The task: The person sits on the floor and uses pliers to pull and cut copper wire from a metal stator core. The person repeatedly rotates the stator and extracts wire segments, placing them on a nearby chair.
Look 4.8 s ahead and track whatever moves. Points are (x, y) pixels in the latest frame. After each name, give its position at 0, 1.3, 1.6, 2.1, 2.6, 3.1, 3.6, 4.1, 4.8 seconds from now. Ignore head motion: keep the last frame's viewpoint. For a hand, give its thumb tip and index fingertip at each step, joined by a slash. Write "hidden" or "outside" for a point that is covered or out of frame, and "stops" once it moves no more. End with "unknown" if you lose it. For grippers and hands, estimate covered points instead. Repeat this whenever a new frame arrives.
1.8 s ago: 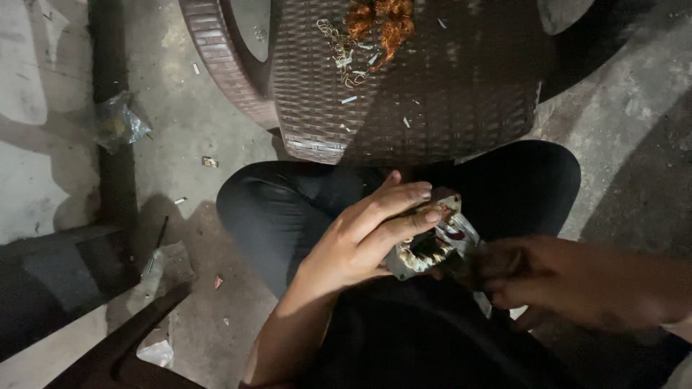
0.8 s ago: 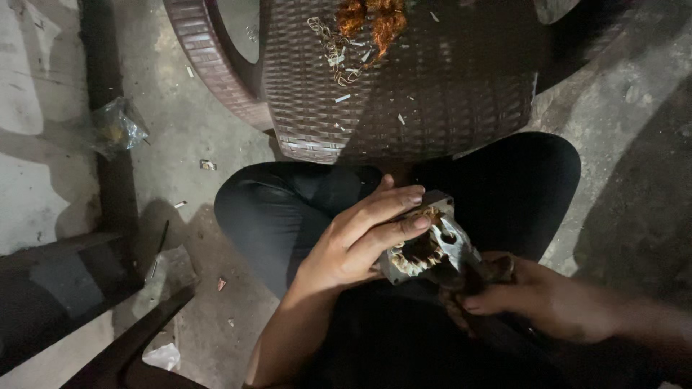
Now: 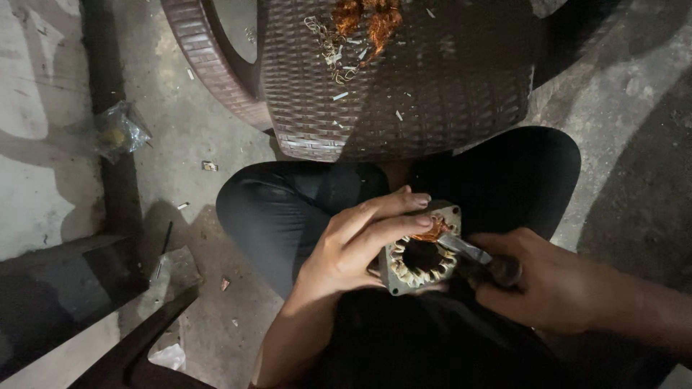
square metal stator core with copper winding: (422, 253) (402, 201) (423, 213) (426, 219) (417, 218) (414, 215) (404, 232) (419, 254) (422, 249)
metal pliers with dark handles: (474, 254) (448, 244) (434, 214) (435, 216) (427, 218) (423, 213) (489, 278) (469, 257) (469, 262)
left hand: (438, 275)/(423, 221) (436, 254)/(381, 165) (467, 255)/(395, 178) (468, 255)/(399, 184) (464, 258)/(414, 193) (459, 256)/(359, 166) (425, 259)/(385, 208) (421, 270)/(412, 235) (425, 267)/(417, 233)
right hand: (473, 293)/(475, 233) (445, 273)/(426, 233) (421, 245)/(422, 222) (429, 254)/(421, 240) (421, 261)/(414, 236) (413, 258)/(408, 233) (515, 329)/(494, 273) (509, 305)/(502, 268) (489, 317)/(466, 273)

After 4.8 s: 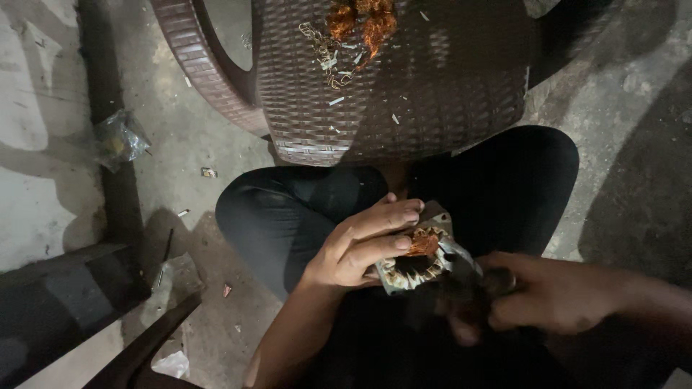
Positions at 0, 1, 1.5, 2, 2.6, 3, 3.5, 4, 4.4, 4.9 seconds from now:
square metal stator core with copper winding: (414, 255) (415, 251) (412, 235) (407, 232) (392, 211) (414, 223) (419, 228) (415, 223) (412, 221) (410, 219)
metal pliers with dark handles: (465, 265) (472, 249) (468, 235) (460, 227) (476, 213) (421, 222) (427, 219) (421, 219) (415, 214) (413, 212)
left hand: (418, 272)/(408, 239) (437, 303)/(411, 219) (445, 269)/(396, 210) (445, 265)/(388, 205) (435, 257)/(374, 183) (449, 294)/(377, 192) (462, 289)/(404, 200) (447, 252)/(410, 201) (438, 271)/(371, 190) (437, 256)/(398, 198)
right hand: (485, 320)/(462, 276) (487, 297)/(485, 272) (481, 289)/(455, 266) (456, 272)/(466, 201) (504, 256)/(496, 241) (427, 265)/(413, 230) (420, 259)/(415, 238) (410, 252)/(402, 221) (412, 252)/(396, 229) (411, 254)/(399, 220)

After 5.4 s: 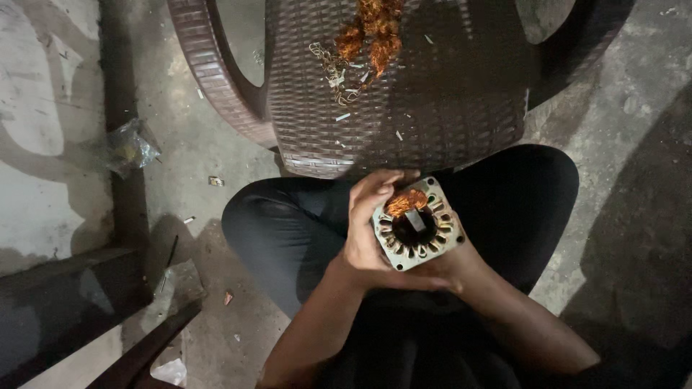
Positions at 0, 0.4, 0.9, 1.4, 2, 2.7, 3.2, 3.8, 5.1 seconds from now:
square metal stator core with copper winding: (416, 225) (408, 234) (411, 234) (402, 229) (388, 214) (399, 226) (403, 235) (396, 227) (361, 246)
left hand: (450, 285)/(387, 191) (446, 275)/(394, 188) (445, 277)/(405, 192) (431, 305)/(363, 189) (438, 241)/(366, 179) (447, 259)/(377, 188) (445, 281)/(391, 188) (434, 277)/(354, 179) (276, 281)/(330, 202)
right hand: (390, 247)/(391, 218) (399, 234)/(399, 220) (409, 209)/(407, 199) (399, 229)/(405, 204) (387, 229)/(394, 187) (408, 252)/(394, 234) (395, 243)/(395, 224) (393, 231)/(391, 205) (362, 227)/(359, 205)

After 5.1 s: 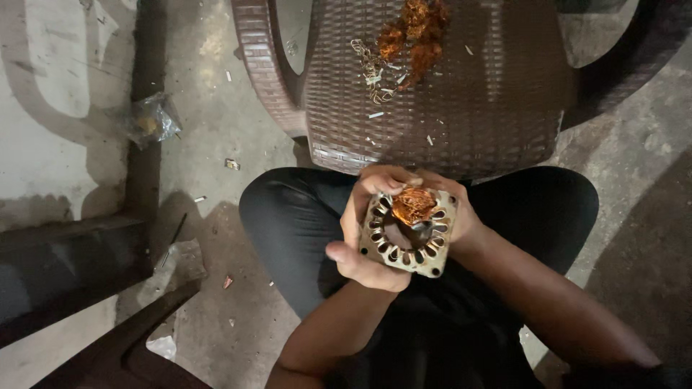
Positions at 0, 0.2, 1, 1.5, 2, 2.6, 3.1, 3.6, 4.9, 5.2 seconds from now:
square metal stator core with copper winding: (408, 231) (408, 233) (399, 214) (419, 218) (424, 218) (425, 227) (421, 234) (422, 229) (424, 239) (422, 228)
left hand: (319, 255)/(379, 185) (332, 240)/(397, 192) (403, 279)/(376, 154) (466, 261)/(404, 178) (473, 263)/(411, 177) (473, 269)/(403, 187) (469, 286)/(412, 186) (468, 277)/(410, 184) (456, 298)/(421, 193) (460, 284)/(410, 180)
right hand: (396, 218)/(394, 197) (392, 216)/(398, 199) (399, 222)/(402, 195) (425, 250)/(415, 218) (427, 246)/(423, 231) (428, 263)/(416, 243) (412, 244)/(415, 234) (416, 218)/(421, 202) (428, 276)/(411, 247) (418, 250)/(416, 218)

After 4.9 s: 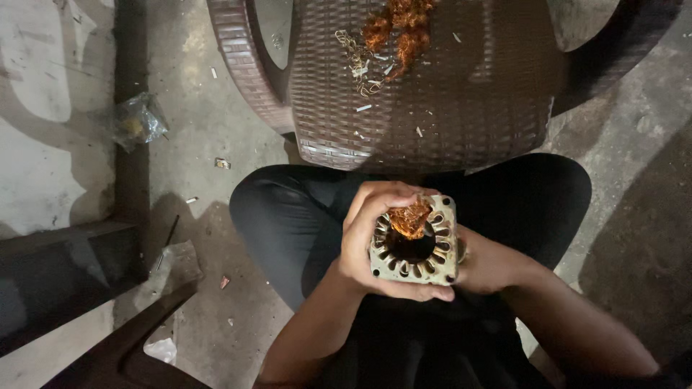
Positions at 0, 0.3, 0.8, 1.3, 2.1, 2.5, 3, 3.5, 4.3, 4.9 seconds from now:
square metal stator core with copper winding: (413, 241) (411, 230) (401, 216) (386, 197) (375, 170) (403, 148) (398, 169) (402, 175) (400, 166) (401, 185)
metal pliers with dark handles: hidden hidden hidden (427, 187) (420, 194) (425, 191) (435, 200) (440, 205) (440, 199) (440, 210)
left hand: (448, 300)/(409, 194) (451, 287)/(398, 181) (432, 255)/(403, 173) (388, 209)/(388, 156) (363, 164)/(374, 131) (371, 134)/(413, 118) (418, 180)/(418, 145) (411, 184)/(417, 146) (388, 160)/(400, 134) (353, 188)/(402, 153)
right hand: (420, 274)/(403, 244) (410, 248)/(407, 216) (409, 188)/(418, 183) (411, 176)/(428, 168) (419, 231)/(397, 191) (419, 233)/(398, 216) (431, 236)/(422, 237) (415, 235)/(419, 209) (424, 202)/(429, 178) (424, 248)/(426, 224)

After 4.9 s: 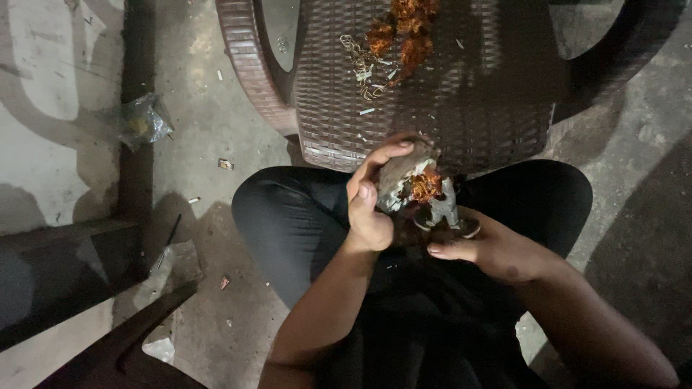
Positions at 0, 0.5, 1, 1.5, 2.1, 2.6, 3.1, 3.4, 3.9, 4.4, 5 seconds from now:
square metal stator core with copper winding: (407, 178) (396, 191) (397, 180) (396, 177) (382, 191) (406, 232) (411, 220) (402, 210) (397, 199) (398, 187) (420, 189)
metal pliers with dark handles: (443, 209) (434, 222) (433, 212) (437, 210) (445, 247) (439, 262) (430, 254) (419, 244) (420, 228) (421, 222) (472, 204)
left hand: (360, 180)/(408, 148) (367, 197)/(409, 160) (364, 161)/(398, 141) (365, 175)/(396, 149) (355, 223)/(384, 149) (393, 270)/(428, 220) (380, 240)/(425, 191) (361, 221)/(404, 172) (361, 189)/(408, 154) (353, 173)/(400, 151) (402, 227)/(383, 146)
right hand: (428, 245)/(430, 224) (414, 257)/(410, 255) (422, 224)/(418, 193) (427, 242)/(414, 187) (460, 282)/(413, 251) (463, 302)/(410, 320) (435, 303)/(411, 307) (418, 294)/(406, 302) (421, 277)/(412, 278) (428, 273)/(392, 271) (446, 231)/(430, 222)

